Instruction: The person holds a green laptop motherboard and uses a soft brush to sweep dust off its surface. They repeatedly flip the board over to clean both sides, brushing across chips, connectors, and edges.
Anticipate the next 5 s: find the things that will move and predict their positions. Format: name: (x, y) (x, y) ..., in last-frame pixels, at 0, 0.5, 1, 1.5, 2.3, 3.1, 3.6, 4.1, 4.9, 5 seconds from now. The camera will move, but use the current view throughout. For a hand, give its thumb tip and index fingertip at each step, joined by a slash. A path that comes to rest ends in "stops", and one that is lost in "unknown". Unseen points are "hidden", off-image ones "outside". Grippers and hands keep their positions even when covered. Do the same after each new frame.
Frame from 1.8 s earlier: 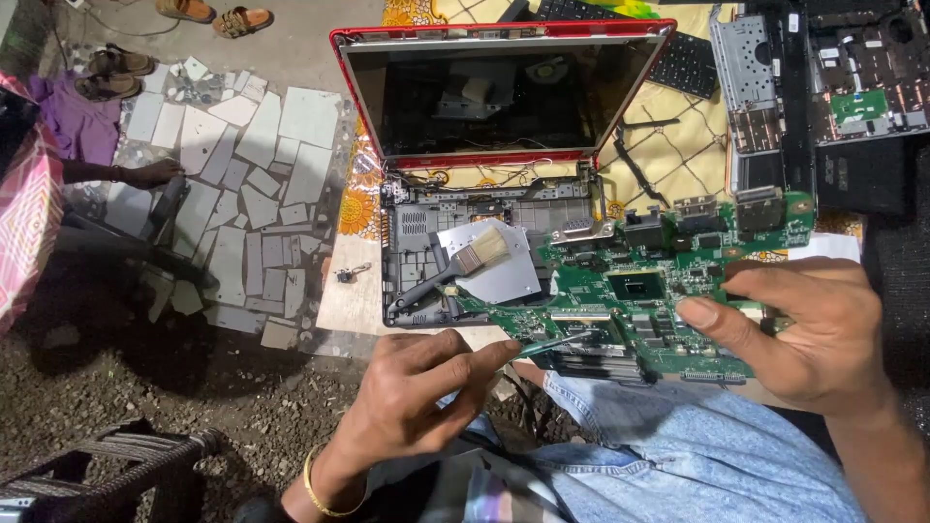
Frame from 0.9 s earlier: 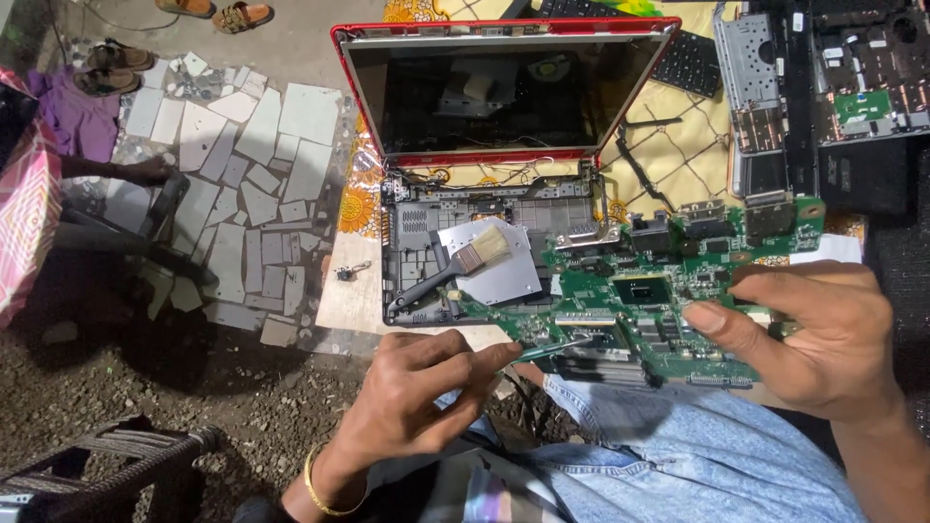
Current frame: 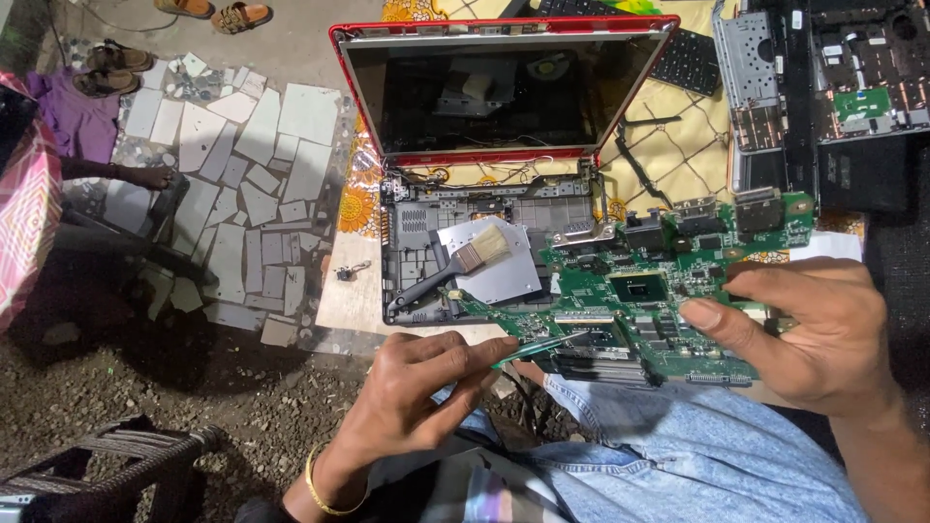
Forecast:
green laptop motherboard: (647, 298) (641, 298) (635, 302) (631, 303) (625, 307) (623, 305) (623, 271) (633, 261) (623, 266) (624, 266)
small green screwdriver: (538, 347) (542, 348) (544, 350) (544, 349) (544, 350) (540, 348) (553, 382) (556, 348) (553, 334) (554, 335)
left hand: (491, 376)/(513, 341) (491, 374)/(514, 341) (483, 374)/(514, 346) (488, 375)/(516, 347) (489, 379)/(518, 344) (491, 377)/(518, 343) (543, 414)/(545, 385) (553, 396)/(552, 333) (551, 376)/(549, 314) (552, 381)/(552, 318)
right hand: (693, 309)/(719, 301) (686, 310)/(716, 308) (682, 317)/(707, 302) (677, 318)/(703, 301) (671, 324)/(695, 297) (670, 318)/(691, 294) (672, 270)/(708, 292) (675, 271)/(746, 293) (664, 273)/(738, 295) (663, 274)/(739, 296)

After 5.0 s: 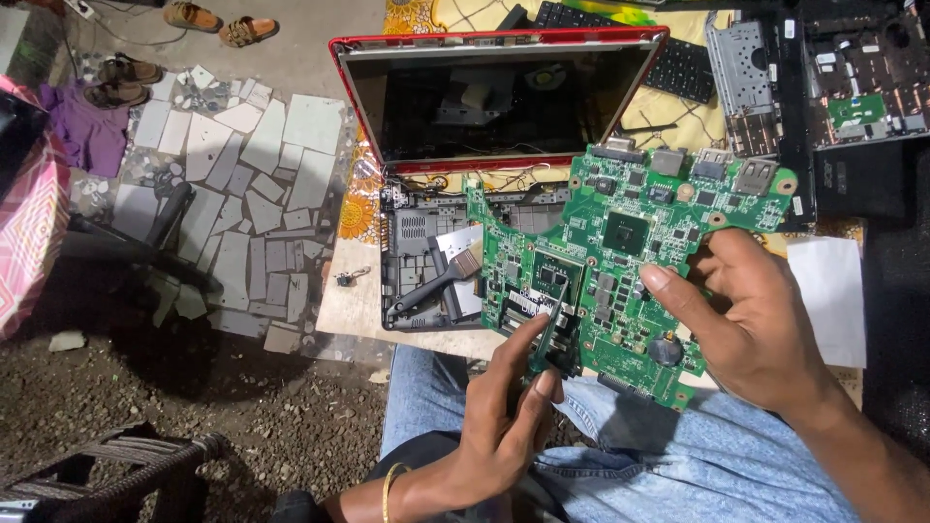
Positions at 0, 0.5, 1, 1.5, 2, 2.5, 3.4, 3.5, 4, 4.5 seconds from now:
green laptop motherboard: (615, 269) (613, 269) (613, 269) (617, 265) (617, 265) (624, 250) (624, 267) (622, 271) (700, 216) (707, 207)
small green screwdriver: (546, 337) (547, 339) (547, 340) (541, 334) (548, 336) (583, 369) (562, 320) (565, 316) (548, 339) (543, 346)
left hand: (544, 382)/(545, 321) (547, 379)/(548, 318) (548, 377)/(551, 317) (534, 370)/(542, 316) (538, 368)/(548, 316) (572, 400)/(581, 359) (550, 355)/(560, 309) (548, 350)/(559, 304) (438, 276)/(428, 259) (543, 361)/(563, 339)
right hand: (653, 277)/(727, 298) (652, 277)/(726, 298) (652, 274)/(724, 295) (655, 273)/(722, 294) (656, 271)/(726, 295) (675, 244)/(740, 266) (681, 260)/(717, 282) (676, 266)/(718, 291) (765, 206)/(765, 168) (775, 195)/(771, 191)

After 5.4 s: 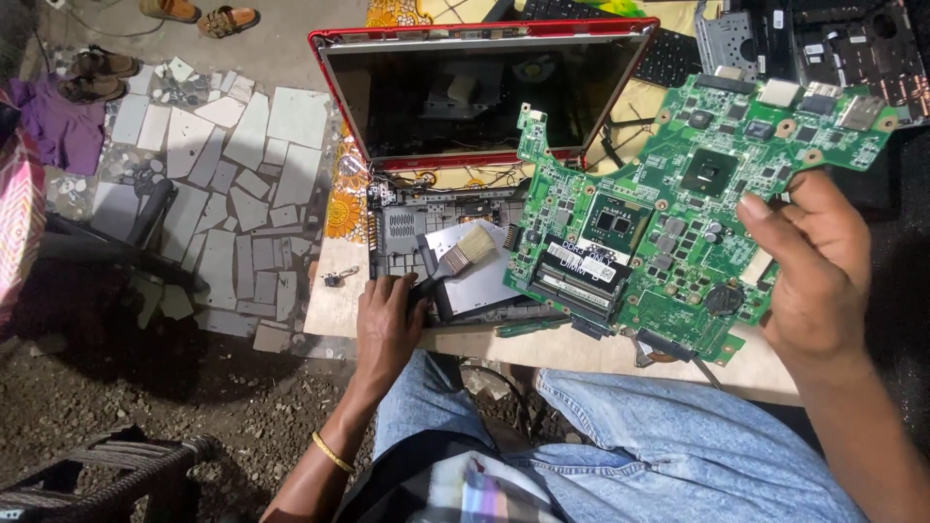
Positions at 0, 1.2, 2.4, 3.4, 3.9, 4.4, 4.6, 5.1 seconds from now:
green laptop motherboard: (679, 215) (623, 230) (590, 260) (587, 284) (600, 279) (600, 269) stops
black-handled soft brush: (440, 269) (522, 302) (496, 310) (498, 296) (436, 308) (502, 351) (529, 401) (510, 353)
left hand: (422, 300)/(411, 276) (490, 349)/(507, 317) (476, 341)/(488, 307) (465, 336)/(489, 324) (442, 335)/(463, 345) (474, 373)/(482, 348) (485, 400)/(507, 385) (477, 393)/(497, 374)
right hand: (749, 201)/(781, 232) (668, 212)/(703, 248) (624, 254)/(645, 275) (614, 268)/(656, 285) (627, 259)/(659, 277) (636, 250)/(685, 272) (638, 250)/(683, 272) (627, 256)/(657, 273)

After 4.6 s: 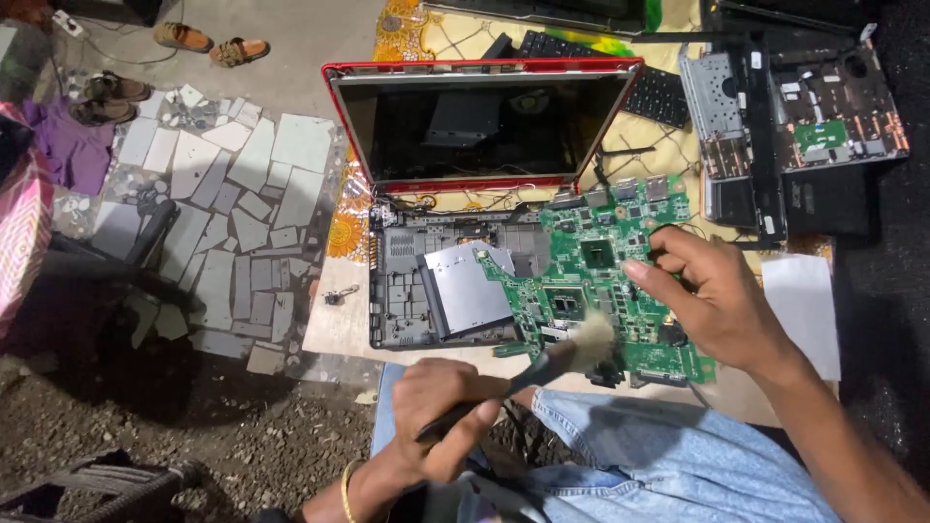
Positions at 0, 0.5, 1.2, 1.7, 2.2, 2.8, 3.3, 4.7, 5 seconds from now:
green laptop motherboard: (597, 283) (593, 284) (592, 288) (594, 284) (597, 274) (621, 260) (621, 253) (650, 240) (643, 236)
black-handled soft brush: (535, 373) (524, 333) (522, 350) (524, 348) (541, 382) (502, 314) (519, 338) (479, 348) (517, 374)
left hand: (487, 407)/(508, 395) (479, 402)/(498, 385) (479, 429)/(480, 426) (483, 420)/(492, 409) (507, 422)/(520, 419) (487, 379)/(486, 361) (476, 376)/(486, 378) (455, 381)/(452, 388) (487, 393)/(490, 400)
right hand: (631, 268)/(674, 289) (621, 274)/(650, 290) (623, 279)/(641, 294) (630, 274)/(664, 296) (639, 262)/(651, 278) (672, 246)/(703, 270) (672, 240)/(698, 267) (700, 217)/(712, 240) (694, 209)/(713, 239)

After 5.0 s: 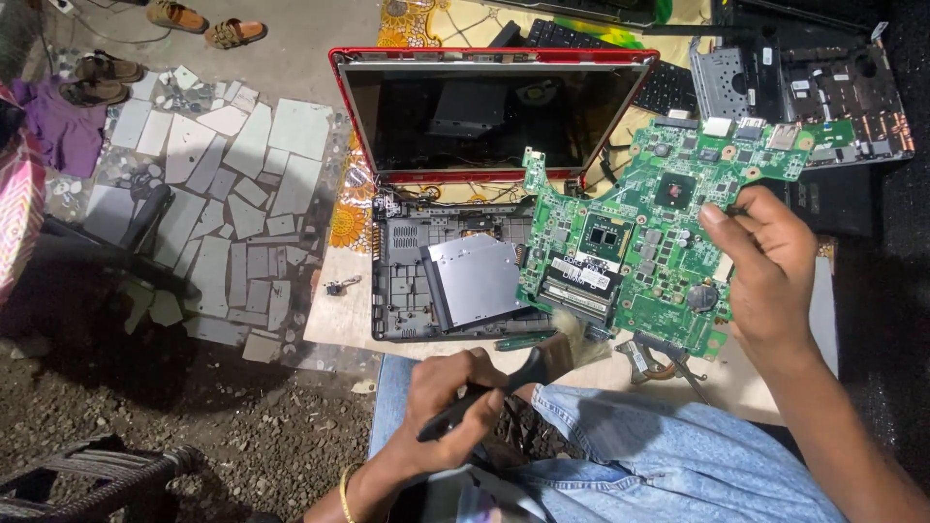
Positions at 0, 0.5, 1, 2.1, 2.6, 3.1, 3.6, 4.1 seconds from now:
green laptop motherboard: (654, 234) (655, 237) (589, 276) (453, 244) (446, 242) (440, 238) stops
black-handled soft brush: (526, 370) (555, 337) (461, 280) (337, 316) (329, 314) (324, 312) stops
white sheet of paper: (825, 312) (825, 312) (825, 312) (799, 296) (807, 298) (814, 301) (820, 290) (819, 289)
left hand: (496, 390)/(498, 397) (510, 390)/(532, 374) (445, 338)/(464, 301) (377, 295)/(375, 304) (367, 293)/(367, 300) (362, 289)/(353, 298) stops
right hand: (706, 207)/(725, 238) (709, 214)/(729, 241) (656, 247)/(644, 246) (759, 298)/(847, 280) (801, 296)/(840, 292) (812, 297)/(841, 288) (794, 295)/(855, 280) (791, 298)/(855, 278)

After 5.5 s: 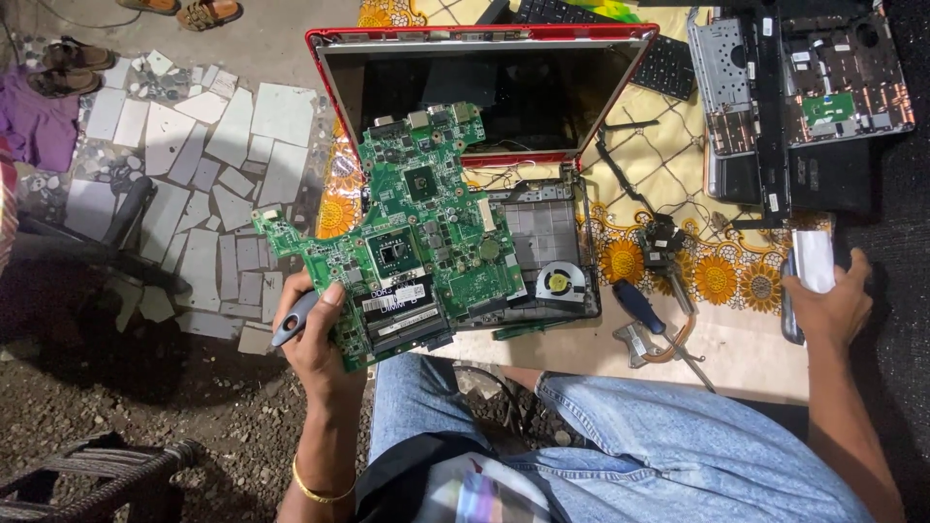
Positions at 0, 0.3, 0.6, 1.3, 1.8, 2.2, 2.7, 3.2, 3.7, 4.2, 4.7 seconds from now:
green laptop motherboard: (413, 232) (413, 233) (412, 232) (416, 231) (410, 231) (517, 271) (576, 216) (580, 209) (601, 199) (605, 198) (592, 211)
black-handled soft brush: (296, 318) (295, 317) (295, 315) (300, 313) (295, 316) (388, 316) (384, 268) (439, 258) (460, 282) (488, 281) (534, 325)
white sheet of paper: (814, 267) (812, 268) (814, 271) (799, 270) (786, 276) (808, 298) stops
left hand: (338, 291)/(335, 294) (335, 292)/(332, 299) (335, 289)/(327, 298) (342, 287)/(337, 290) (333, 288)/(327, 297) (435, 317)/(431, 306) (364, 321)/(377, 281) (407, 300)/(423, 278) (437, 310)/(450, 303) (488, 339)/(499, 326) (485, 364)/(521, 363)
right hand: (785, 277)/(861, 250) (785, 277)/(855, 250) (785, 281)/(861, 258) (761, 276)/(846, 255) (788, 234)/(823, 227) (589, 266)/(567, 232) (605, 236)/(632, 255) (601, 239)/(627, 266) (613, 230)/(669, 262) (623, 226)/(673, 262) (618, 229)/(666, 271)

